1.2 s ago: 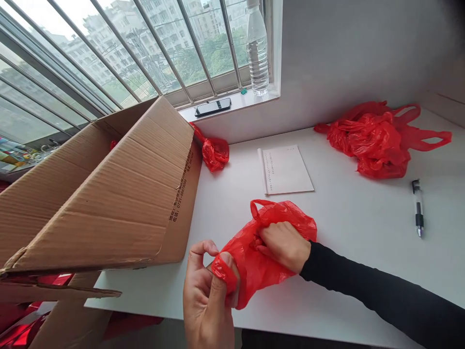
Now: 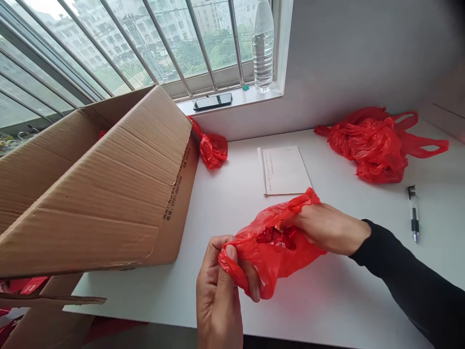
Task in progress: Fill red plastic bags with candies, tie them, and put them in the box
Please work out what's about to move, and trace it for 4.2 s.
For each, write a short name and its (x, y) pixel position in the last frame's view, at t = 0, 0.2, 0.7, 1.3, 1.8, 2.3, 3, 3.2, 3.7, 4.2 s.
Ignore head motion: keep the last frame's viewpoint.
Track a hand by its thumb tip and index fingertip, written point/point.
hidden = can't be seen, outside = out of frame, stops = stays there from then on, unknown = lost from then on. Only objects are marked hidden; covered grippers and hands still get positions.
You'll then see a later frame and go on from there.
red plastic bag of candies: (270, 244) (272, 240) (275, 241) (309, 258) (325, 262) (330, 262) (310, 255) (307, 258) (304, 260) (291, 244)
left hand: (228, 242)/(240, 254) (230, 240)/(243, 254) (216, 244)/(227, 241) (210, 197)/(232, 225) (288, 200)/(303, 217) (314, 211)/(321, 238) (282, 192)/(301, 203) (306, 214)/(307, 226) (274, 226)/(300, 225) (251, 254)/(267, 232)
right hand: (308, 225)/(301, 236) (309, 223)/(301, 233) (293, 208)/(285, 164) (363, 184)/(357, 214) (318, 219)/(304, 192) (319, 215)/(305, 186) (319, 212)/(314, 214) (307, 210)/(293, 202) (288, 217)/(279, 227) (298, 190)/(304, 198)

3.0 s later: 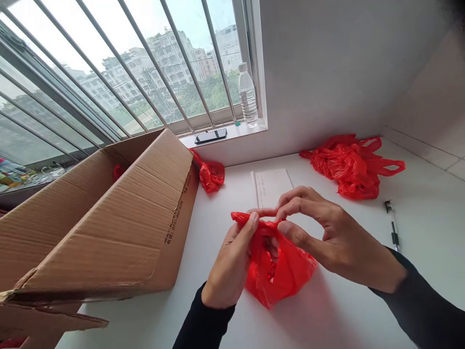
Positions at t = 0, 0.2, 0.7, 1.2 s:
left hand: (258, 215)/(274, 223) (275, 231)/(277, 241) (259, 243)/(276, 241) (243, 271)/(254, 249)
right hand: (282, 229)/(280, 231) (274, 228)/(267, 222) (268, 235)/(264, 244) (281, 211)/(287, 218)

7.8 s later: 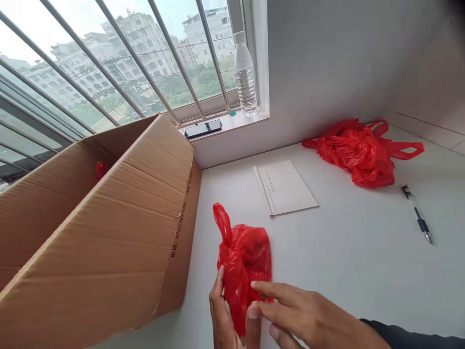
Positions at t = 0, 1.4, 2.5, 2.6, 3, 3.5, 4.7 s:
red plastic bag of candies: hidden (297, 275) (298, 273) (287, 275) (298, 278) (317, 288) (317, 213)
right hand: (273, 325)/(250, 307) (316, 246)/(306, 231) unknown

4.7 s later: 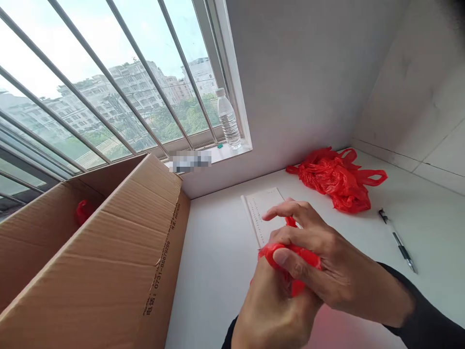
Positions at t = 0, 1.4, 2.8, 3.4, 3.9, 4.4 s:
red plastic bag of candies: (294, 264) (277, 274) (248, 270) (276, 253) (268, 249) (267, 245)
left hand: (322, 274)/(320, 265) (258, 242)/(275, 221) (207, 216)/(223, 224) (269, 249)/(265, 230) (249, 224)/(260, 230) (225, 217)/(240, 226)
right hand: (277, 255)/(273, 264) (266, 236)/(267, 240) (272, 266)/(258, 240) (268, 238)/(269, 237) (271, 218)/(268, 212) (272, 212)/(286, 233)

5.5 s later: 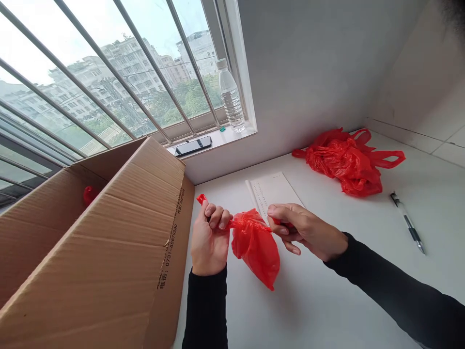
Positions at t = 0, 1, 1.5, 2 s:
red plastic bag of candies: (256, 246) (271, 198) (256, 196) (258, 196)
left hand: (207, 196)/(209, 218) (247, 197)/(264, 190) (248, 202)/(237, 184) (243, 200)/(242, 186)
right hand: (269, 210)/(288, 227) (284, 188)/(289, 191) (278, 191)/(284, 179) (285, 185)/(283, 190)

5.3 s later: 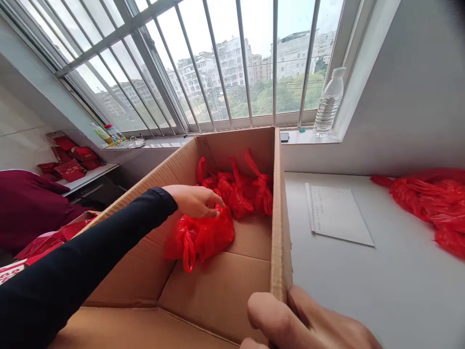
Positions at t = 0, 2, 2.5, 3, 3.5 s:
red plastic bag of candies: (202, 236) (200, 168) hidden hidden hidden
red plastic bag with loop handles: hidden outside (442, 212) (340, 264) (334, 279)

